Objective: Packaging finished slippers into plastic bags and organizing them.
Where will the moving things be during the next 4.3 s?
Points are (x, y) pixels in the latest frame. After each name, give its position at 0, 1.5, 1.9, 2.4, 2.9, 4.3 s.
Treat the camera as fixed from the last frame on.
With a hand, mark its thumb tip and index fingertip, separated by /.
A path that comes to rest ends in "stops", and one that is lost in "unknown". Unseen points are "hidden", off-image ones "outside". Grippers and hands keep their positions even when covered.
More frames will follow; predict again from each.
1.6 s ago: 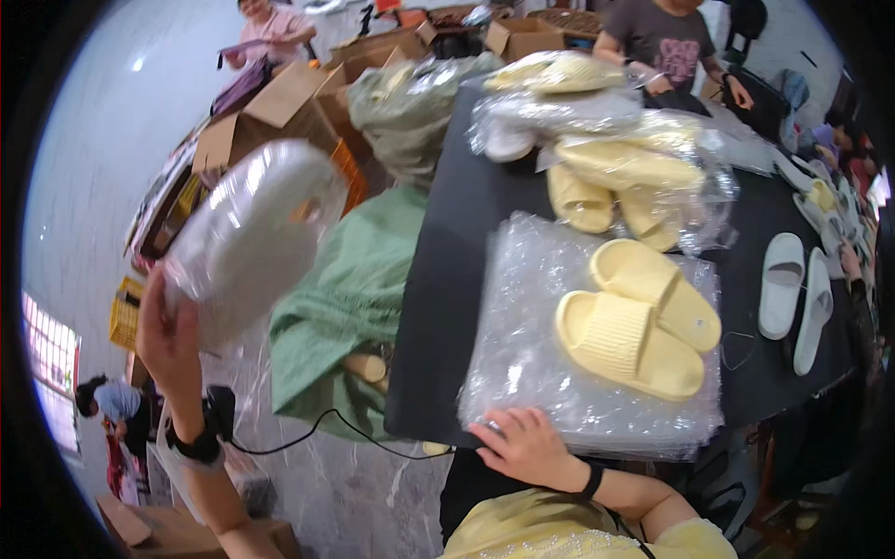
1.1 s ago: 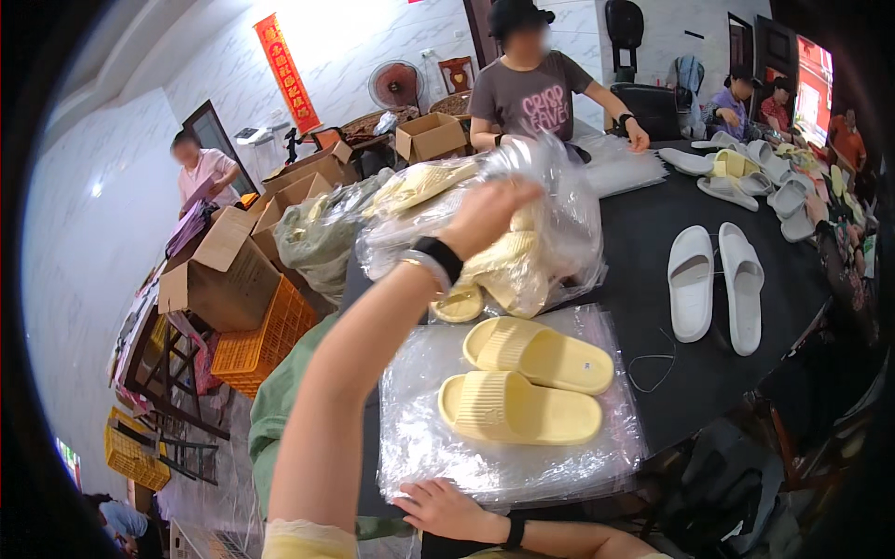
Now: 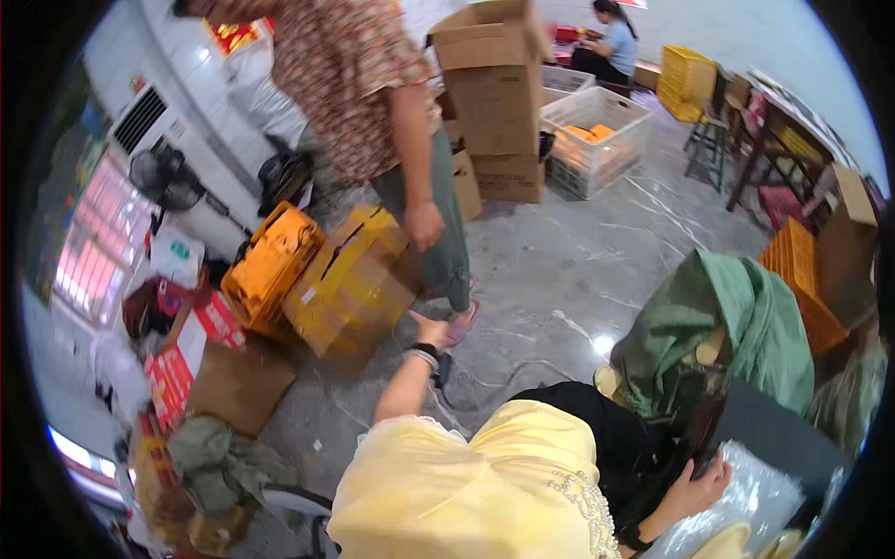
left hand: (449, 319)/(408, 314) (266, 373)/(258, 372) (254, 377)/(230, 395) (324, 338)/(327, 339) (483, 326)/(481, 325) (481, 361)/(476, 356)
right hand: (695, 467)/(724, 453) (688, 450)/(719, 451) (689, 447)/(721, 447) (691, 449)/(718, 451) (683, 461)/(716, 455) (678, 471)/(709, 464)

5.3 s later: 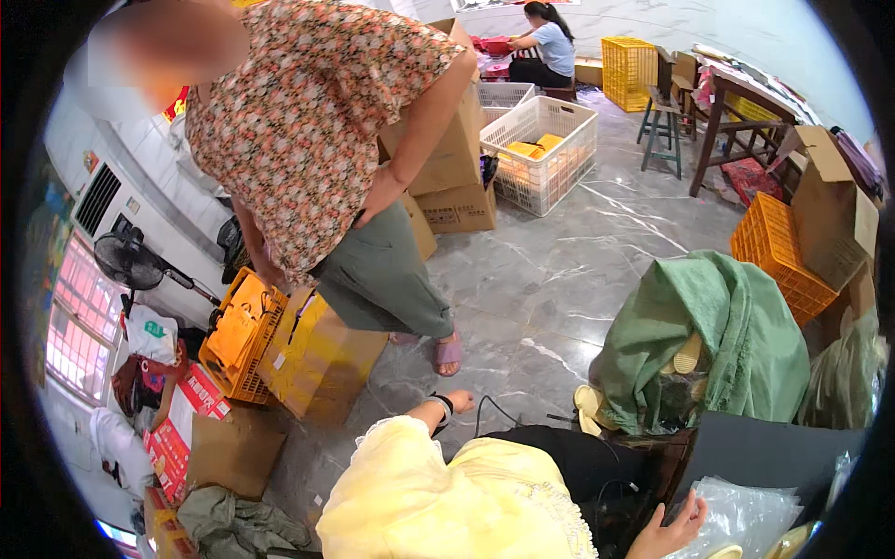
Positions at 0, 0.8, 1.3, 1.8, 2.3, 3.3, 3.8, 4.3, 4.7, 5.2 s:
left hand: (475, 407)/(472, 397) (451, 449)/(447, 453) (474, 416)/(471, 407) (455, 428)/(452, 428) (480, 414)/(475, 410) (478, 431)/(474, 430) (481, 432)/(479, 428) (480, 432)/(477, 429) (484, 427)/(479, 426) (428, 282)/(406, 258)

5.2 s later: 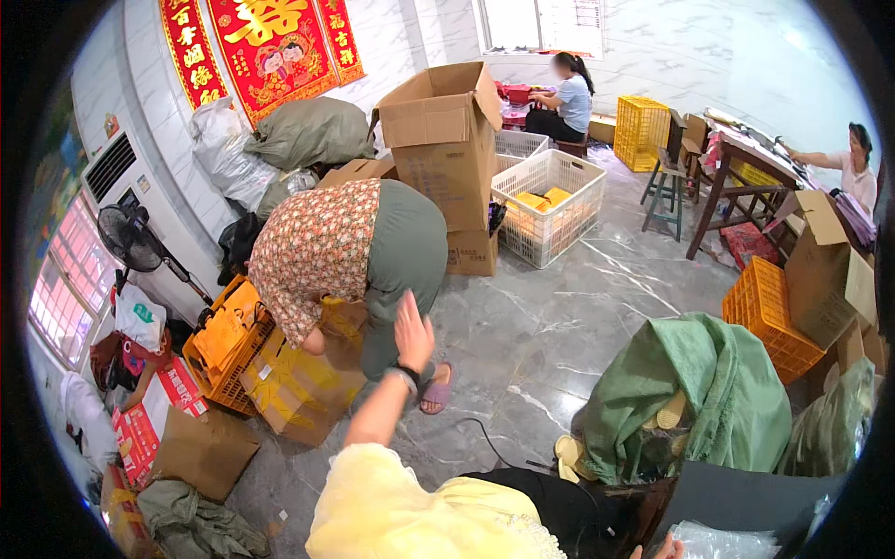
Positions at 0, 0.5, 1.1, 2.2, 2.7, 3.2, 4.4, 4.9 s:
pair of yellow slippers: (569, 457) (569, 457) (569, 457) (569, 457) (562, 453) (592, 474) (806, 450) hidden
left hand: (426, 319)/(409, 293) (417, 253)/(415, 251) (494, 418)/(496, 406) (546, 477)/(551, 464) (532, 467)/(525, 463) (544, 469)/(536, 468) (753, 382)/(760, 381) unknown

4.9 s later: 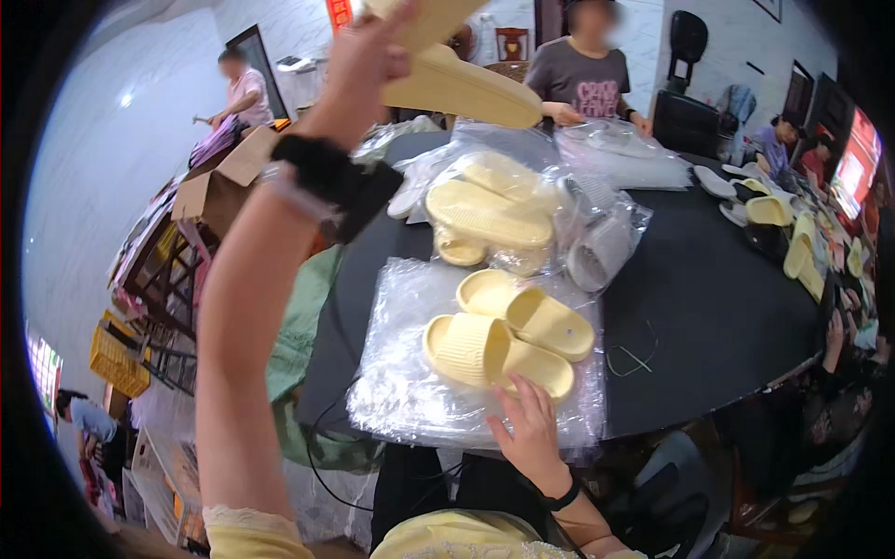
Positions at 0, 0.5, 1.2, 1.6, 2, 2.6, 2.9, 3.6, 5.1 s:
pair of yellow slippers: (441, 63) (534, 184) (529, 190) stops
clear plastic bag: hidden (558, 120) (548, 124) (516, 111) (565, 239) (485, 309) (473, 339) (490, 351) (452, 343)
left hand: (414, 18)/(410, 20) (546, 164)/(531, 166) (515, 146)/(492, 127) (461, 34)/(453, 46) (405, 233)/(417, 237) (389, 352)/(404, 363) (386, 357)/(397, 366) (325, 377)/(343, 364) (421, 398)/(411, 364)
right hand: (493, 419)/(499, 390) (503, 422)/(509, 394) (547, 393)/(556, 352) (496, 368)/(504, 329) (503, 353)/(513, 325) (516, 336)/(519, 322) (547, 336)/(547, 320) (563, 322)/(555, 320) (601, 309)/(581, 303)

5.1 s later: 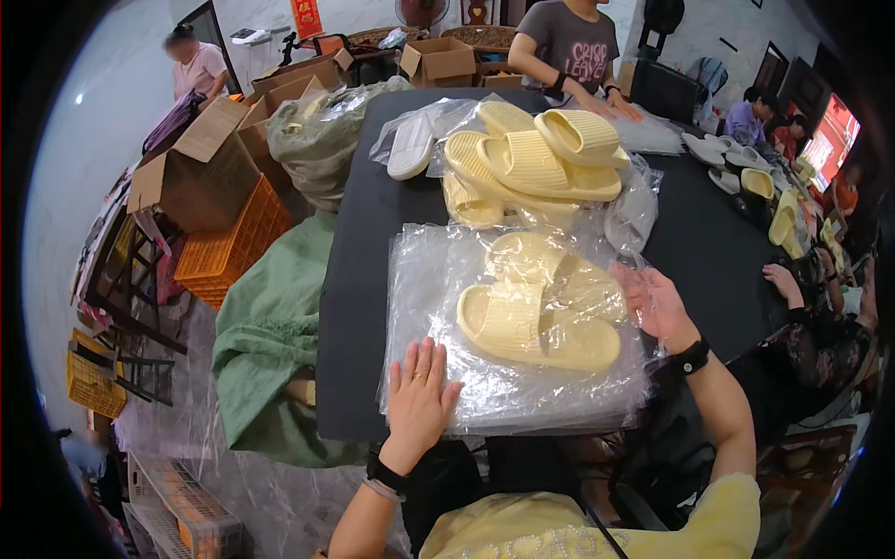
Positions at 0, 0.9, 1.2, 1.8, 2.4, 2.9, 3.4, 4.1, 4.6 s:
pair of yellow slippers: (543, 305) (719, 273) (586, 271) (563, 314) (486, 356) (481, 272) (449, 269) (532, 294) (536, 297)
clear plastic bag: (524, 321) (494, 339) stops
left hand: (457, 385)/(439, 348) (476, 396)/(447, 349) (467, 399)/(435, 353) stops
right hand: (634, 273)/(611, 268) (737, 271)/(730, 261) (635, 277)/(616, 254) (571, 303)/(584, 306) (496, 349)/(494, 337) (489, 262)/(493, 256) (452, 258)/(462, 252) (536, 292)/(548, 281) (487, 438)/(473, 428)

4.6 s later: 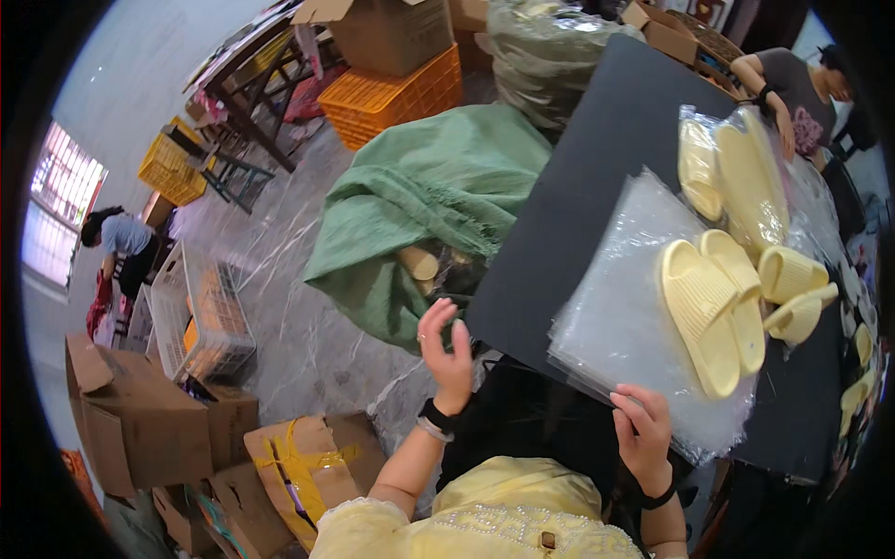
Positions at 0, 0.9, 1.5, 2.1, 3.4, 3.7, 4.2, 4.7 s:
bagged yellow slippers: (424, 266) (411, 272) (446, 268) (427, 258) (816, 157) (808, 207) (790, 177) (790, 177)
left hand: (460, 326)/(454, 310) (403, 276)/(415, 269) (450, 258)/(456, 262) (390, 238)/(401, 237) (810, 172)/(802, 183) (810, 200)/(794, 197) (426, 193)/(399, 170) (395, 315)/(369, 330)
right hand: (619, 413)/(618, 399) (601, 404)/(594, 395) (598, 412)/(594, 404) (590, 397)/(586, 387) (559, 386)/(564, 369) (562, 387)/(565, 373) (581, 379)/(580, 369) (602, 387)/(598, 378)

